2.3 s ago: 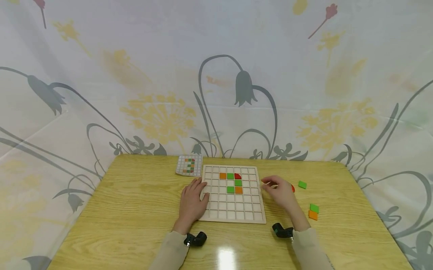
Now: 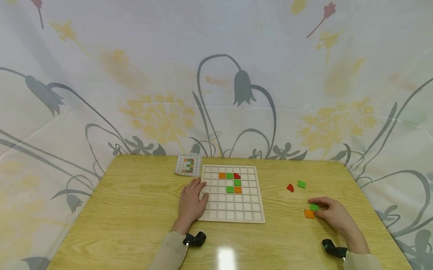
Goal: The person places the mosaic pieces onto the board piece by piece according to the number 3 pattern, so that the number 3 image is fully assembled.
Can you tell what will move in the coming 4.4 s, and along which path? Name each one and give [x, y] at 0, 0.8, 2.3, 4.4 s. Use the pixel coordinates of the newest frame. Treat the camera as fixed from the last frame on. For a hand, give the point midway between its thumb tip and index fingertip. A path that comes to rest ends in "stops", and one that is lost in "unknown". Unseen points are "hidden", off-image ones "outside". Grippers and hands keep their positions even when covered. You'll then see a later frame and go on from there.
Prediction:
green square tile: [315, 207] [314, 207] [302, 200] [243, 196]
right hand: [311, 206] [311, 205] [298, 198] [242, 197]

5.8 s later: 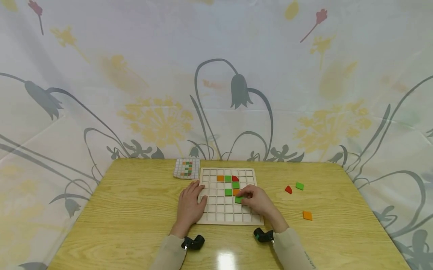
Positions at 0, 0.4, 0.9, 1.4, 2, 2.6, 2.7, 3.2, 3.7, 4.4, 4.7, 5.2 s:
right hand: [240, 198] [239, 199] [239, 200] [240, 199] [246, 191] [277, 192] [283, 194] [297, 193] [297, 190] [287, 190] [288, 191] [291, 193]

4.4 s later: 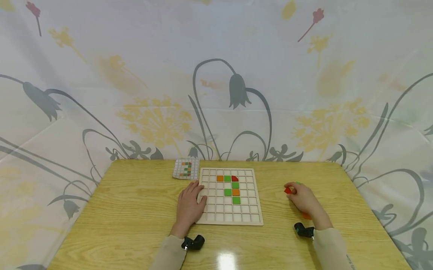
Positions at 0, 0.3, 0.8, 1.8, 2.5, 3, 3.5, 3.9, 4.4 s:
red quarter-circle tile: [288, 191] [288, 191] [291, 193] [290, 192] [268, 197] [250, 202] [240, 205] [238, 206] [237, 208]
right hand: [286, 190] [287, 191] [290, 193] [291, 194] [271, 197] [254, 201] [245, 205] [243, 206] [241, 206]

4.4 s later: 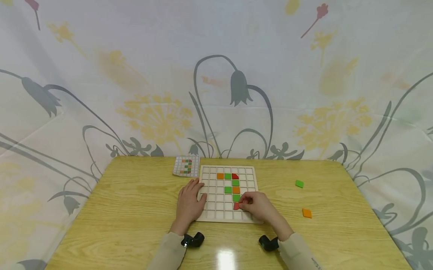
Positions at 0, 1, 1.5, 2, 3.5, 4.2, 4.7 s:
right hand: [241, 204] [241, 204] [241, 204] [240, 203] [300, 179] [298, 184] [297, 184]

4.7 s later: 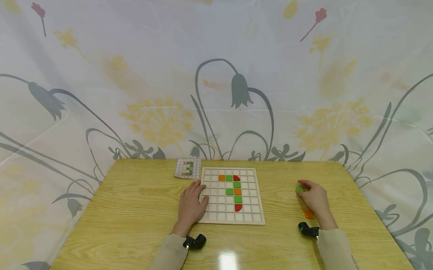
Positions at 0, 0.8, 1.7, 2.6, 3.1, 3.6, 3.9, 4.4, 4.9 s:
green square tile: [300, 189] [289, 188] [260, 194] [233, 207] stops
right hand: [298, 186] [287, 186] [257, 193] [232, 207] [229, 208] [229, 208] [229, 208] [234, 203] [257, 195]

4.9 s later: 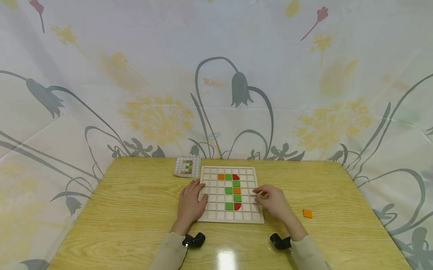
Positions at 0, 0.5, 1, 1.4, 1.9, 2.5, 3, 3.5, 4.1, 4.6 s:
orange square tile: [307, 214] [307, 214] [307, 214] [307, 214] [307, 213] [306, 212] [307, 210] [306, 208] [289, 202] [270, 196]
right hand: [256, 194] [285, 196] [303, 201] [305, 205] [306, 209] [304, 211] [304, 209] [303, 206] [286, 202] [269, 196]

